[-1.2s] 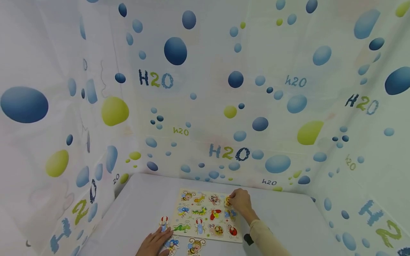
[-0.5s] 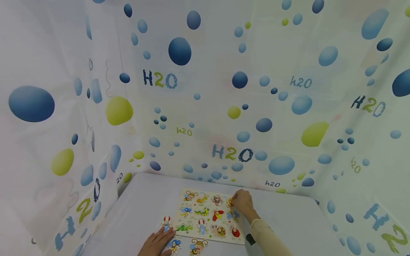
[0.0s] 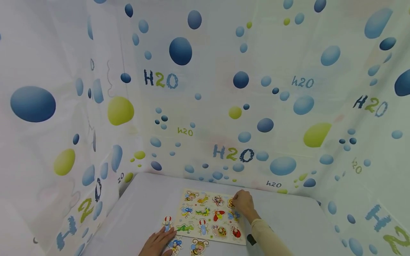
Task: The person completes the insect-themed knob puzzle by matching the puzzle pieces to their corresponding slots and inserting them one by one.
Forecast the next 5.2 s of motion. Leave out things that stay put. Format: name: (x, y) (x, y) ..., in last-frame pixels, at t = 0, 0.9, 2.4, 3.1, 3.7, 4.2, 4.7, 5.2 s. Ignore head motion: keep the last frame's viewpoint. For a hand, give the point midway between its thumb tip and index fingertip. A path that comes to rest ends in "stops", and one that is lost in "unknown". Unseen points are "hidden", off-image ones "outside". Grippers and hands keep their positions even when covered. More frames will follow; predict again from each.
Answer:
bee puzzle piece: (199, 247) (199, 247) (194, 250) (193, 248) (192, 248) (191, 239) (190, 231) (189, 224)
right hand: (229, 202) (224, 202) (189, 249) (188, 249) (187, 247) (186, 237) (186, 230) (185, 223)

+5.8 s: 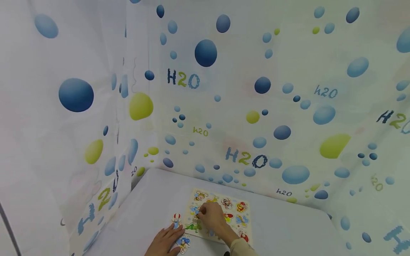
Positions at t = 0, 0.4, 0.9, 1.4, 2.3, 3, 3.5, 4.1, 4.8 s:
bee puzzle piece: (199, 215) (200, 206) (199, 201) (199, 197) stops
right hand: (194, 212) (196, 205) (195, 202) (195, 198) (193, 196) (193, 197) (201, 202) (224, 226) (238, 240)

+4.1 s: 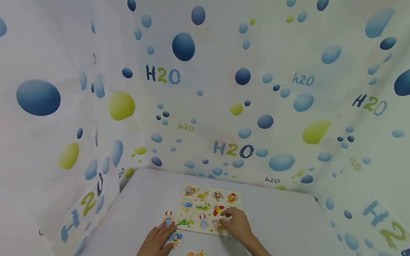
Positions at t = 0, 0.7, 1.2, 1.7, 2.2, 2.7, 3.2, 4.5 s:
yellow ant puzzle piece: (197, 253) (197, 253) (197, 253) (197, 253) (201, 254) (200, 253) (201, 242) (197, 206)
left hand: (173, 235) (172, 235) (174, 234) (190, 254) outside (192, 254) (194, 241) (193, 205)
right hand: (215, 218) (229, 231) stops

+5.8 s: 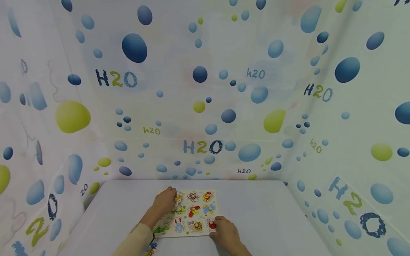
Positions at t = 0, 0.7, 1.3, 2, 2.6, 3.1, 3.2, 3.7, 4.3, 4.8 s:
left hand: (171, 199) (173, 198) (172, 198) (173, 199) (168, 202) (155, 217) (152, 220) (139, 227) (135, 231) (135, 231)

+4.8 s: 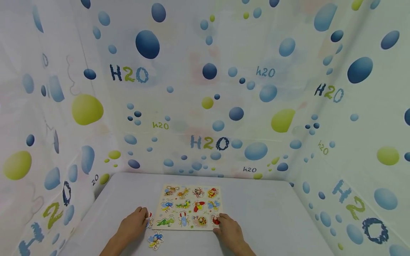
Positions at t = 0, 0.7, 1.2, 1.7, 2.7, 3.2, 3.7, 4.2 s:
blue stag beetle puzzle piece with red horns: (150, 220) (150, 219) (153, 218) (159, 217) (174, 219) (180, 220) (183, 220) (185, 220)
left hand: (143, 220) (143, 219) (147, 217) (154, 216) (169, 218) (175, 218) (179, 217) (180, 218)

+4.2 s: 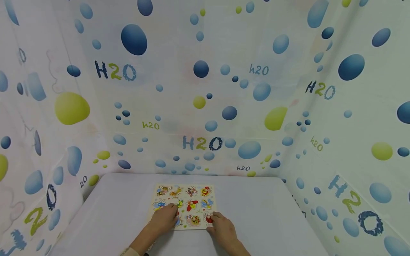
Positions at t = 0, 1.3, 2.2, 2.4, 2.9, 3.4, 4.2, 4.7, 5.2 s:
blue fly puzzle piece: (148, 244) (148, 244) (150, 242) (150, 242) (150, 243) (150, 243) (151, 241) (152, 231) (155, 223)
left hand: (173, 218) (156, 234) (146, 241) (146, 241) (145, 241) (145, 241) (144, 238) (146, 230) (147, 222)

